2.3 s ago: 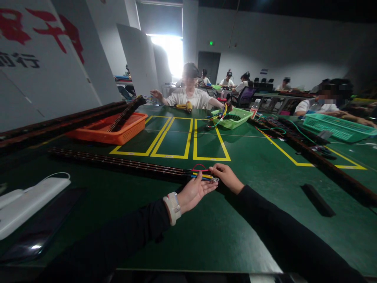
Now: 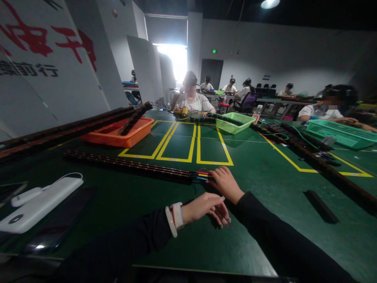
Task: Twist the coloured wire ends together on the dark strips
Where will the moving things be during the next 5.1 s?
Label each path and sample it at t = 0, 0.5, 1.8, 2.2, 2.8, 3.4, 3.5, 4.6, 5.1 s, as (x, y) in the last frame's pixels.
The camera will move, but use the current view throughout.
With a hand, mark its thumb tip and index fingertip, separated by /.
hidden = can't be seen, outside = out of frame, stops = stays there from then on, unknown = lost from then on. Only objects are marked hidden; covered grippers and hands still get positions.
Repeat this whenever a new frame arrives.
long dark strip with red, yellow and blue wires: (133, 166) (159, 165) (236, 174) (256, 150) (240, 124) (226, 109) (232, 92) hidden hidden
left hand: (225, 197)/(229, 216) (174, 170)/(185, 170) (238, 172)/(248, 183) (247, 137)/(260, 153) (209, 137)/(216, 146) (147, 158)/(157, 161) (143, 159)/(153, 163) (148, 161)/(157, 164) (170, 163)/(180, 167)
right hand: (207, 181)/(208, 173) (236, 173)/(237, 170) unknown

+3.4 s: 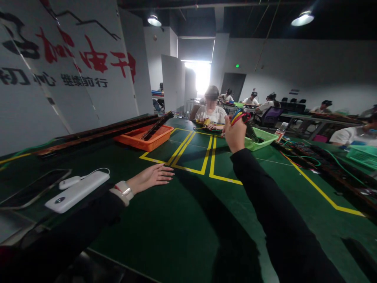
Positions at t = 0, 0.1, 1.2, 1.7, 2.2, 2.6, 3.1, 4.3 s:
long dark strip with red, yellow and blue wires: (247, 128) (255, 112) hidden hidden (257, 170) (262, 152) (257, 133) (261, 142)
left hand: (164, 165)/(173, 169) (161, 166)/(169, 170) (165, 168)/(172, 171) (185, 173)/(193, 179) (252, 172)/(271, 182) (254, 157)/(273, 163) (245, 133)/(252, 142) (184, 153)/(187, 157)
right hand: (226, 117)/(227, 119) (242, 106)/(242, 109) unknown

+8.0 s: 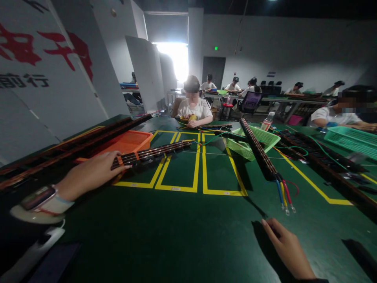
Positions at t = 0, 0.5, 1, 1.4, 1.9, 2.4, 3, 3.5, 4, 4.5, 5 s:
shorter dark strip with yellow, green and blue wires: (153, 153) (172, 225) (169, 216) (166, 215) (154, 215) (153, 216) stops
left hand: (129, 165)/(121, 158) (127, 235)/(143, 211) (160, 223)/(166, 197) (249, 266)/(253, 272) (223, 222)/(233, 228) (220, 221)/(230, 227) (225, 225)/(232, 225) (225, 224)/(232, 226) (224, 225)/(231, 234) (222, 221)/(235, 231) (225, 224)/(235, 228)
right hand: (262, 225)/(264, 230) (243, 229)/(242, 209) (234, 224)/(229, 217) (234, 225)/(232, 221) (226, 231)/(220, 228) (230, 234)/(223, 224) (226, 236)/(228, 233) (235, 226)/(229, 222) (231, 220)/(226, 218) (240, 247)/(241, 236) (242, 231)/(236, 227)

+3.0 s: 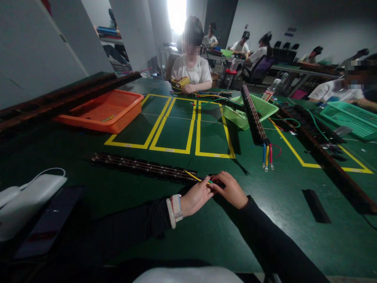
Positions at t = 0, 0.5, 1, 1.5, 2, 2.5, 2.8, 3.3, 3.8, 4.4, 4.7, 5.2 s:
left hand: (210, 177)/(216, 178) (210, 176)/(216, 178) (209, 177)/(215, 183) (208, 174)/(218, 181) (210, 176)/(218, 179) (209, 175)/(217, 187) (209, 175)/(218, 186) (213, 178)/(221, 186) (219, 188)/(225, 199) (220, 190)/(226, 200) (212, 177)/(223, 187) (206, 173)/(210, 179)
right hand: (210, 185)/(212, 183) (219, 178)/(214, 175) (216, 175)/(212, 174) (220, 192)/(222, 185) (224, 182)/(219, 179) (220, 183)/(216, 183) (225, 192)/(221, 182) (227, 185)/(219, 182) (222, 188)/(217, 184) (208, 185)/(204, 179) (208, 178)/(211, 182) (209, 184)/(203, 179)

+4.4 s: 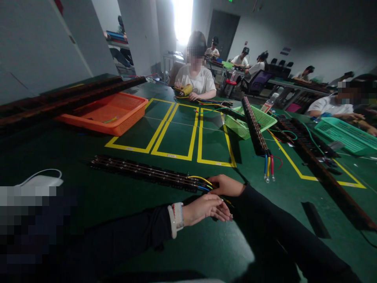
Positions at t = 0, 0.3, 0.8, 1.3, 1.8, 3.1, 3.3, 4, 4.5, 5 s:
shorter dark strip with yellow, green and blue wires: (144, 173) (145, 173) (144, 171) (144, 172) (143, 172) (146, 174) (149, 171) (152, 170) (154, 172) (161, 175)
left hand: (223, 200)/(229, 211) (215, 186)/(226, 196) (208, 182)/(213, 188) (210, 185)/(219, 186) (212, 183)/(218, 187) (212, 183)/(221, 190) (215, 186)/(221, 188) (215, 186)/(220, 197) (215, 186)/(219, 197) (221, 195)/(225, 210)
right hand: (210, 193)/(206, 188) (210, 186)/(213, 190) (211, 193)/(205, 187) (220, 199)/(222, 195) (226, 184)/(221, 182) (227, 200)/(220, 195) (228, 197)/(221, 193) (228, 190)/(221, 187) (226, 216)/(224, 201) (230, 203)/(221, 197)

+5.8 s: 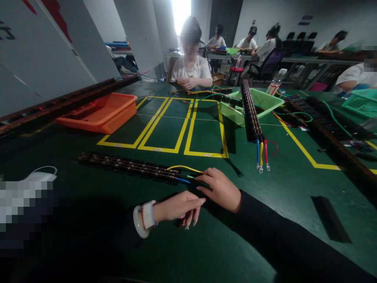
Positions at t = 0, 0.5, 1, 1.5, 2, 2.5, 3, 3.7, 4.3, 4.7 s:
shorter dark strip with yellow, green and blue wires: (128, 167) (127, 168) (125, 167) (123, 166) (124, 165) (121, 165) stops
left hand: (205, 199)/(196, 220) (205, 200)/(196, 221) (190, 175)/(204, 189) (190, 175)/(195, 177) (191, 175)/(202, 176) (190, 175)/(198, 178) (191, 176)/(197, 180) (192, 177)/(197, 180) (192, 175)/(199, 179) (192, 177)/(198, 182)
right hand: (199, 188)/(196, 181) (188, 184)/(192, 182) (192, 179)/(193, 179) (195, 182)/(193, 177) (200, 191)/(199, 186) (200, 192)/(193, 186) (196, 194)/(196, 191) (203, 178)/(196, 173) (202, 194)/(204, 194) (211, 179)/(203, 173)

